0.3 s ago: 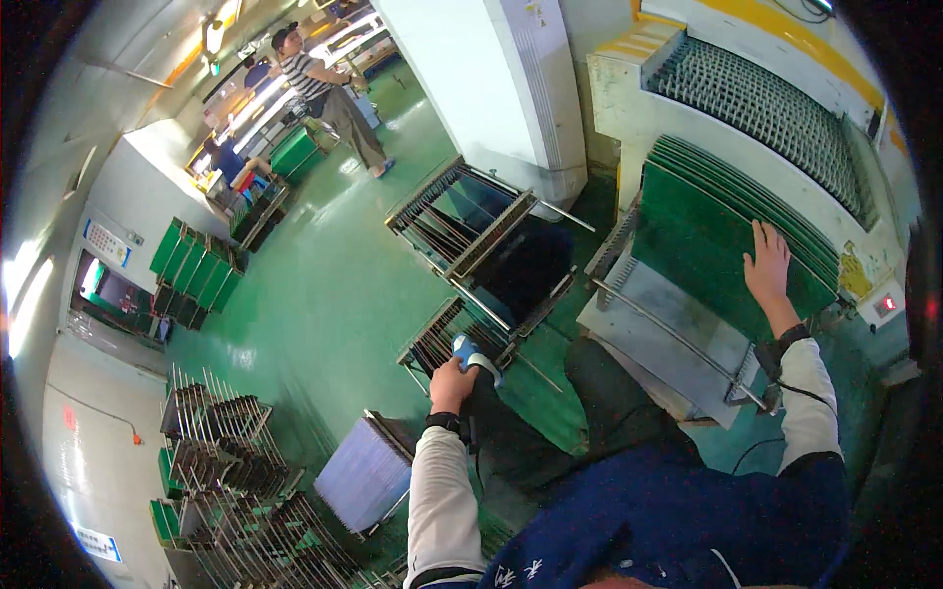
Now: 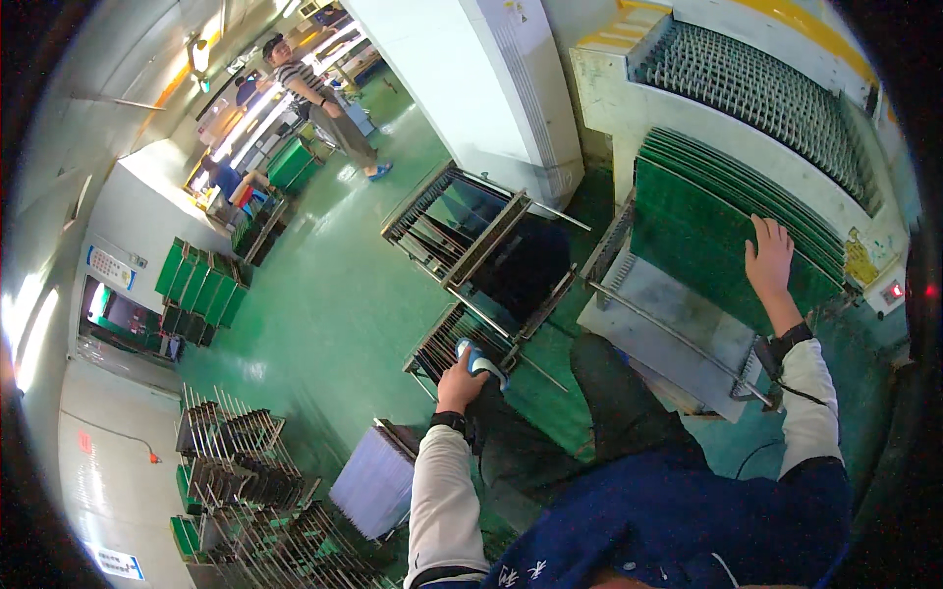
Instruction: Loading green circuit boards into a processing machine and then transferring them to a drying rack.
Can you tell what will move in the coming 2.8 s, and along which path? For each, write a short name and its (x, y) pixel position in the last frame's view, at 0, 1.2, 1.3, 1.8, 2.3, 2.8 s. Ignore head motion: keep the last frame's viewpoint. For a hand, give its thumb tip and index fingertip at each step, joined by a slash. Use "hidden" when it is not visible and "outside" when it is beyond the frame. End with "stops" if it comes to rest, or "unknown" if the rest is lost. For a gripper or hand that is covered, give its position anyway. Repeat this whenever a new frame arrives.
green circuit board: (707, 247) (705, 237) (703, 242) (735, 211) (783, 81) (782, 105)
left hand: (486, 375)/(468, 349) (501, 341)/(492, 338) (498, 342)/(488, 339) (496, 346)/(484, 345) stops
right hand: (754, 244)/(758, 216) (748, 228)/(753, 211) (746, 232)/(750, 214) (783, 177)/(787, 156) (872, 138)/(864, 135) (803, 137)/(799, 137)

